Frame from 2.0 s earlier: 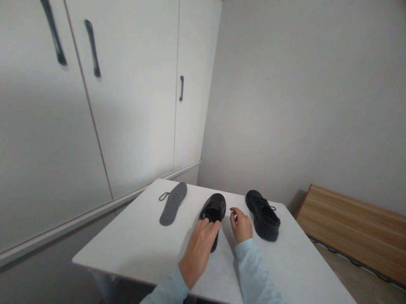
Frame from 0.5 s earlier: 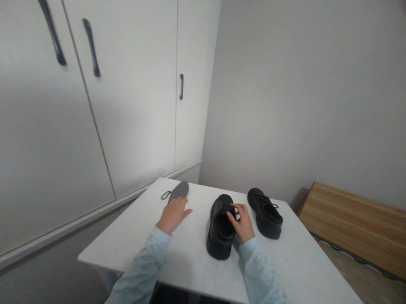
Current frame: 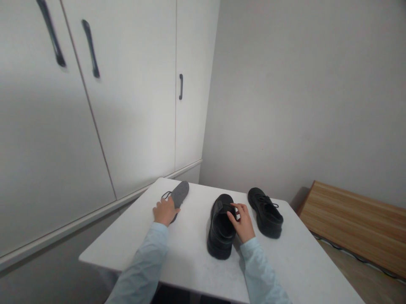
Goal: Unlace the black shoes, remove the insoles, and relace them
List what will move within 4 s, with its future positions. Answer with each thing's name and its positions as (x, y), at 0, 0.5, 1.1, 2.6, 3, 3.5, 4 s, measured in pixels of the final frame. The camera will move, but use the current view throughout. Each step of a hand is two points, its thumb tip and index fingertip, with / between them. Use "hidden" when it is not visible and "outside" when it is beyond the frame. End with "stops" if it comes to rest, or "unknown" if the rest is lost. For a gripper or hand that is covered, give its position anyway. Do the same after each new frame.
gray insole: (177, 198) (182, 204) (201, 211) (202, 218) stops
left hand: (178, 209)/(171, 201) (178, 209)/(175, 202) (192, 211)/(194, 209) (199, 203)/(198, 198) (199, 200)/(200, 190) (207, 200)/(208, 190) (208, 195)/(212, 193)

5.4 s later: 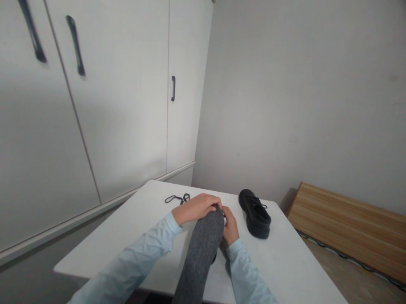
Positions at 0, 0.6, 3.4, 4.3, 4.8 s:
black leather shoe: hidden (213, 207) (206, 235) stops
left hand: (216, 208)/(220, 211) (212, 220)/(213, 226) unknown

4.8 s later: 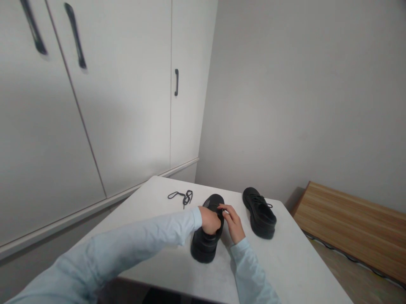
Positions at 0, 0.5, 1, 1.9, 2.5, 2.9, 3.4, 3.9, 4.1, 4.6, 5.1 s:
black shoelace: (184, 197) (184, 197) (184, 197) (184, 197) (184, 197) (174, 193) (174, 192) (174, 193) (175, 195) (175, 198) (176, 199)
left hand: (217, 232)/(217, 233) (209, 235)/(205, 242) (209, 236)/(205, 241) (195, 174)/(194, 185) (190, 197)/(193, 199) (191, 198)/(192, 200) (195, 198)/(195, 200) (199, 197)/(201, 199) (202, 201)/(203, 202) (204, 203)/(205, 203) (205, 200)/(205, 203)
right hand: (224, 212)/(218, 209) (223, 212)/(218, 210) (223, 212)/(218, 210) (223, 211)/(217, 209) (222, 211)/(217, 209) (215, 212)/(214, 207) (217, 209)/(213, 208) (216, 210)/(208, 204) (215, 210)/(208, 205) (215, 211)/(209, 204) (214, 208)/(211, 208)

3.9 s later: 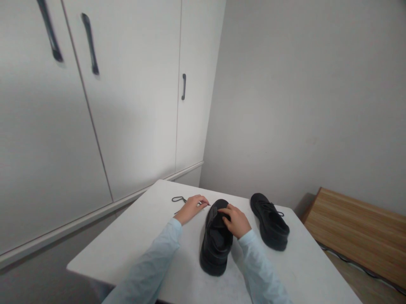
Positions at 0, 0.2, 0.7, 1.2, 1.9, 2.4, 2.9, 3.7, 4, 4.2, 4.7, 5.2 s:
black shoelace: (183, 201) (184, 203) (185, 205) (186, 207) (186, 207) (187, 208) (189, 208) (192, 207) stops
left hand: (207, 203)/(209, 205) (210, 207)/(210, 208) (212, 210)/(213, 210) (213, 207)/(213, 209) (213, 208)/(213, 208) (215, 207)/(217, 205) (219, 207)/(221, 210) (229, 209)/(229, 211) (230, 212)/(231, 214) (231, 214)/(231, 215) (232, 214)/(232, 215) (231, 214)/(234, 212)
right hand: (225, 217)/(216, 211) (224, 218)/(216, 212) (223, 218)/(217, 210) (222, 215)/(219, 215) (221, 211)/(218, 211) (223, 211)/(220, 210) (225, 209)/(224, 210) (235, 214)/(234, 210) (239, 215)/(236, 209) (239, 216)/(237, 210) (235, 212)/(236, 213) (232, 212)/(234, 219)

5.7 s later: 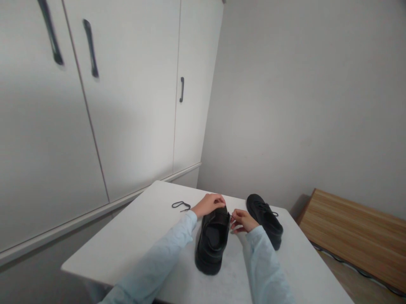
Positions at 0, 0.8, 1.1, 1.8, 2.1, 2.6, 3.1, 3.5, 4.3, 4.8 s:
black shoelace: (187, 206) (197, 211) (197, 212) (204, 205) (205, 207) (211, 206) (214, 209) (215, 210) (212, 202) (218, 196)
left hand: (225, 205)/(226, 206) (195, 203)/(190, 208) (196, 208)/(193, 207) (191, 187)/(191, 187) (193, 186)/(190, 189) (215, 201)/(214, 201) (218, 209)/(218, 208) (219, 213)/(219, 211) (217, 196)/(215, 197) (222, 186)/(219, 187)
right hand: (229, 213)/(233, 219) (235, 209)/(237, 214) (234, 209)/(237, 215) (244, 201)/(245, 208) (255, 196)/(251, 200) (227, 203)/(225, 208) (223, 204)/(222, 210) (223, 205)/(221, 211) (214, 216)/(224, 200) (214, 215)/(224, 202)

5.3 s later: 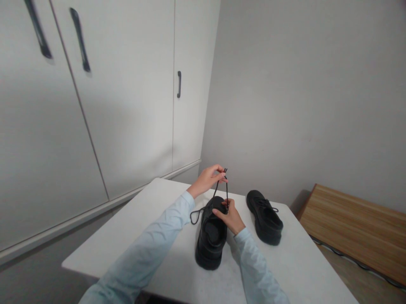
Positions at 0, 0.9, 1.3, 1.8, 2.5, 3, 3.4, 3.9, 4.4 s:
black shoelace: (217, 189) (217, 177) (218, 172) (222, 167) (224, 163) (225, 163) (224, 173) (211, 179) (205, 198)
left hand: (228, 174)/(224, 175) (229, 148)/(224, 150) (232, 141)/(228, 143) (235, 134)/(232, 134) (238, 124)/(234, 125) (239, 126)/(236, 126) (228, 140)/(225, 142) (198, 137)/(196, 138) (204, 163)/(201, 164)
right hand: (215, 211)/(224, 202) (214, 210)/(225, 201) (213, 210)/(225, 201) (213, 210)/(225, 201) (213, 210)/(225, 201) (213, 210)/(226, 200) (230, 199)/(230, 198) (227, 200)/(230, 198) (220, 207)/(220, 206)

